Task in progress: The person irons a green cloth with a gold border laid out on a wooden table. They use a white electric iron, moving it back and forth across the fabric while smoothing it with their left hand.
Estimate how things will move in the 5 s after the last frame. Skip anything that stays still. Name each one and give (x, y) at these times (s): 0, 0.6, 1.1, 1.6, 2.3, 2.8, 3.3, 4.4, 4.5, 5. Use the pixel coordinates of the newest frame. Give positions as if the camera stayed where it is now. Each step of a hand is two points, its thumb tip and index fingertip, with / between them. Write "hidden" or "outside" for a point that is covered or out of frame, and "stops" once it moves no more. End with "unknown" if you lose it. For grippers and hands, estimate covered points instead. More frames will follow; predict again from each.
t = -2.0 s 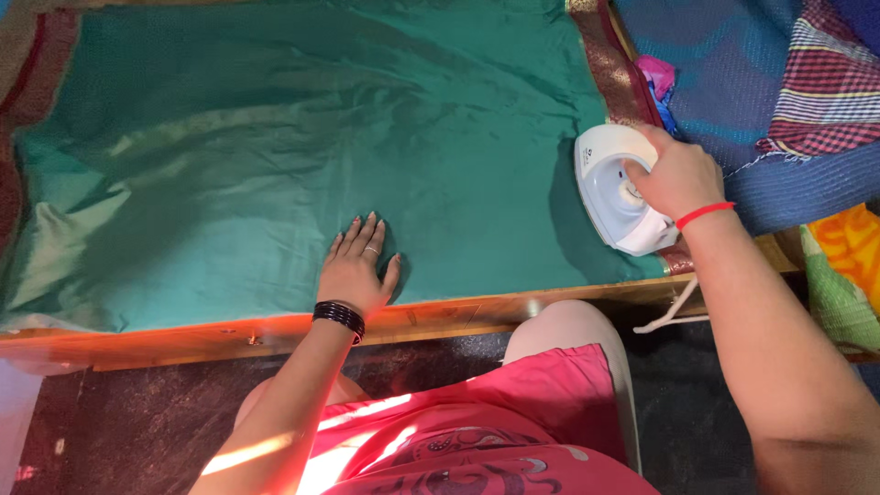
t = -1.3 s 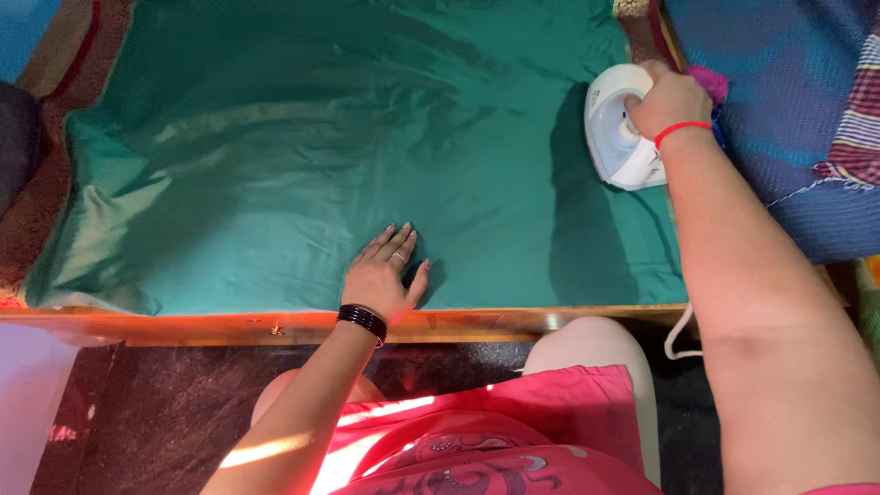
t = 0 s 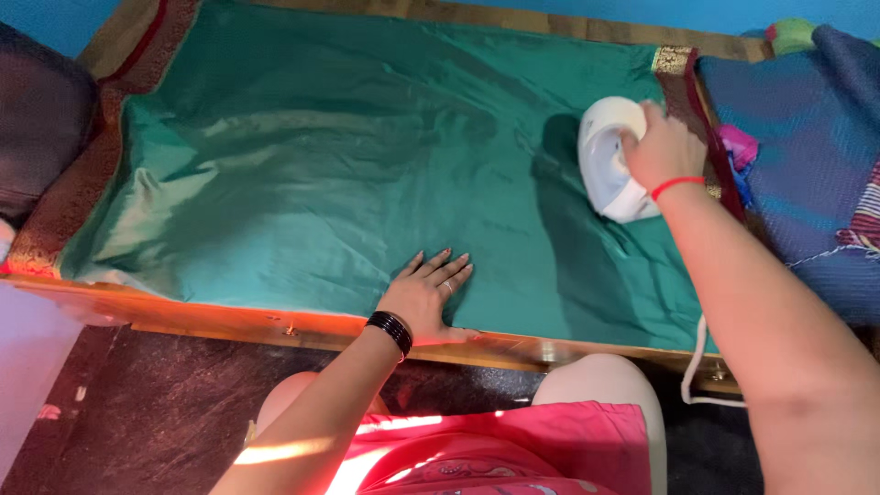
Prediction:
white electric iron: (619, 158) (575, 162) (584, 131) (614, 172) (639, 176) (659, 160) (673, 196) (710, 233) (684, 238) (542, 232)
right hand: (623, 133)/(645, 104) (580, 136)/(599, 109) (589, 105)/(610, 78) (623, 147)/(641, 121) (648, 151)/(668, 126) (671, 133)/(696, 110) (683, 174)/(705, 149) (720, 205)/(745, 177) (694, 215)/(721, 185) (547, 210)/(564, 177)

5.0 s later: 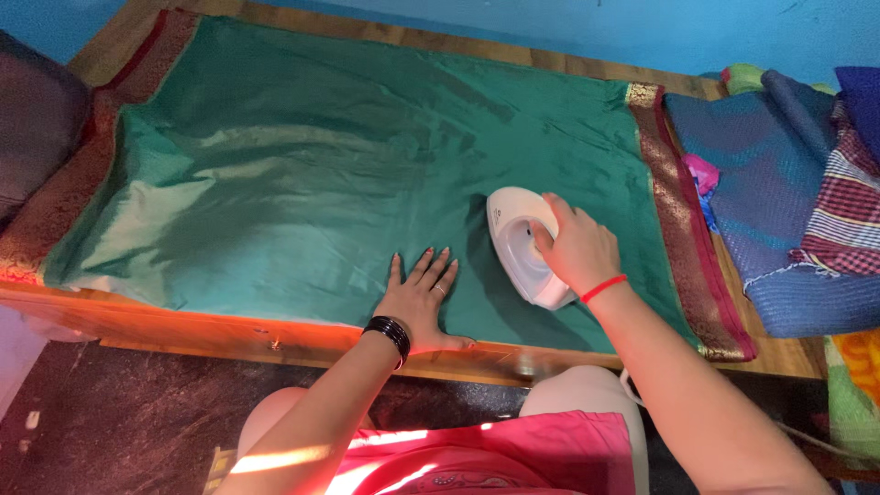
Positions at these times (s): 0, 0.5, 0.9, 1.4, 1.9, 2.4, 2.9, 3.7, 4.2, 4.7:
white electric iron: (529, 246) (516, 191) (521, 239) (469, 180) (465, 185) (477, 156) (495, 160) (545, 238) (553, 206) (598, 261)
right hand: (534, 225)/(549, 195) (519, 166)/(535, 141) (524, 216)/(537, 185) (469, 158)/(480, 129) (465, 162)/(476, 134) (477, 132)/(490, 107) (496, 136)/(510, 115) (549, 216)/(564, 186) (557, 180)/(575, 156) (605, 238)/(623, 213)

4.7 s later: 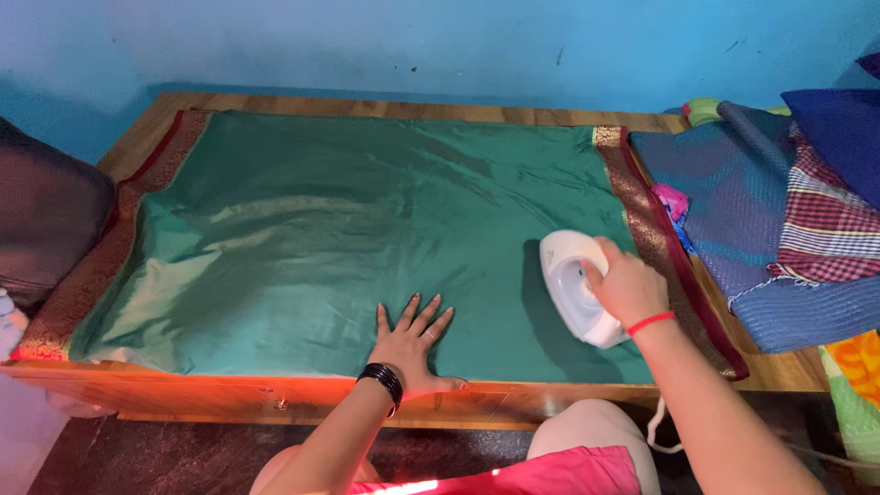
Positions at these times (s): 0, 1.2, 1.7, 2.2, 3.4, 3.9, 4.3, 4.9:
white electric iron: (580, 287) (500, 313) (457, 279) (428, 304) (423, 237) (419, 251) (377, 272) (360, 276)
left hand: (463, 392)/(447, 309) (436, 392)/(416, 318) (393, 367)/(353, 311) (329, 321)/(300, 285) (308, 313)/(296, 293) (306, 314)/(295, 293) (306, 314)/(295, 294) (296, 304)/(265, 278)
right hand: (583, 265)/(598, 239) (502, 298)/(500, 264) (453, 262)/(452, 232) (428, 292)/(418, 260) (418, 215)/(429, 190) (420, 237)/(415, 207) (375, 261)/(365, 232) (359, 266)/(347, 236)

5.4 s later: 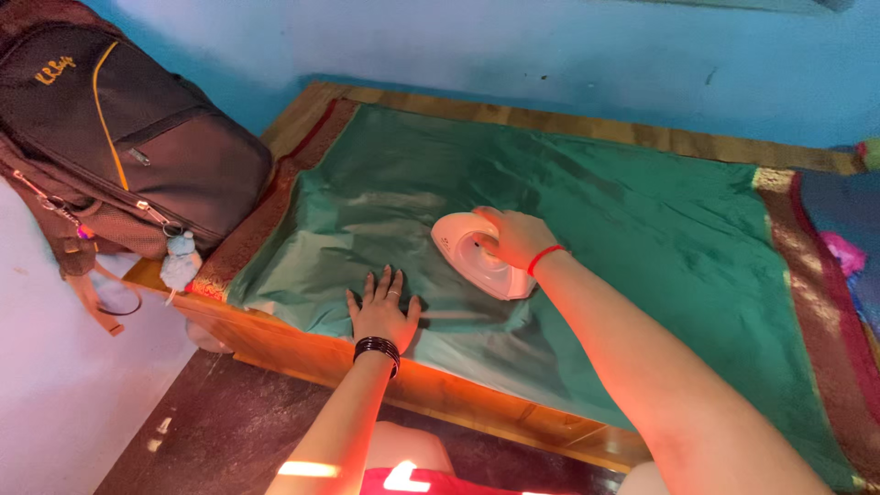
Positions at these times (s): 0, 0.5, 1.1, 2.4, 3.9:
white electric iron: (480, 254) (553, 280) (643, 303) (837, 376) (490, 313)
left hand: (415, 302)/(397, 271) (429, 312)/(396, 277) (563, 419)/(587, 367) (701, 444)/(709, 396) (378, 304)/(362, 275)
right hand: (477, 240)/(478, 211) (548, 261)/(555, 232) (657, 285)/(679, 257) (875, 367)/outside (487, 291)/(490, 259)

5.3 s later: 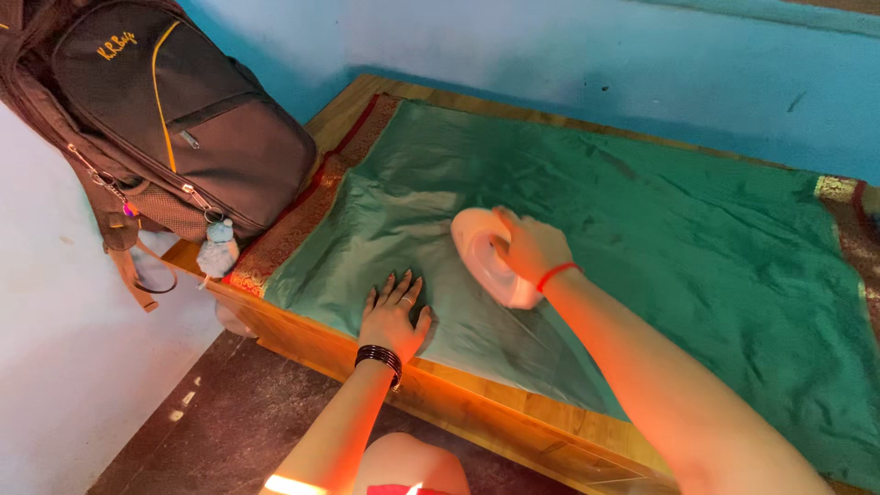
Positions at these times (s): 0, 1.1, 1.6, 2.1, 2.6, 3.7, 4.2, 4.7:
white electric iron: (492, 257) (464, 283) (477, 308) (459, 241) (519, 278) (541, 281) (556, 240) (578, 268)
left hand: (424, 310)/(417, 279) (406, 291)/(386, 259) (403, 296)/(381, 269) (404, 299)/(382, 272) (416, 299)/(388, 270) (426, 309)/(421, 278) stops
right hand: (494, 238)/(498, 210) (464, 270)/(457, 236) (482, 299)/(473, 262) (456, 222)/(463, 197) (523, 259)/(530, 227) (546, 262)/(554, 229) (559, 218)/(573, 193) (582, 249)/(597, 220)

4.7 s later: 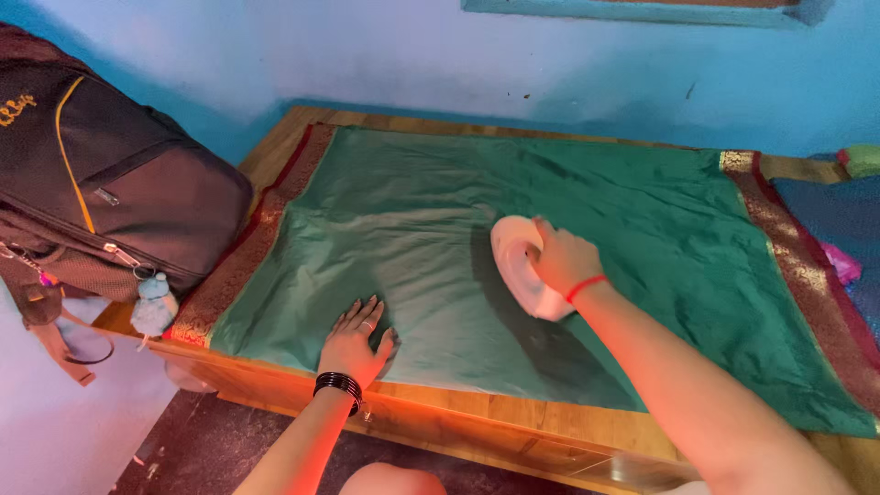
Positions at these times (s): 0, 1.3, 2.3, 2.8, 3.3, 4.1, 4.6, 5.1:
white electric iron: (528, 267) (500, 354) (461, 311) (492, 337) (417, 291) (436, 262) (470, 298) (463, 246)
left hand: (388, 332)/(380, 301) (389, 326)/(377, 294) (373, 323)/(373, 295) (372, 324)/(366, 295) (370, 327)/(358, 296) (372, 330)/(359, 298) (371, 327)/(360, 298) (391, 327)/(366, 296)
right hand: (528, 248)/(538, 218) (506, 353)/(483, 314) (459, 301)/(448, 270) (495, 329)/(480, 293) (413, 279)/(409, 246) (434, 248)/(435, 218) (468, 284)/(474, 247) (461, 233)/(469, 203)

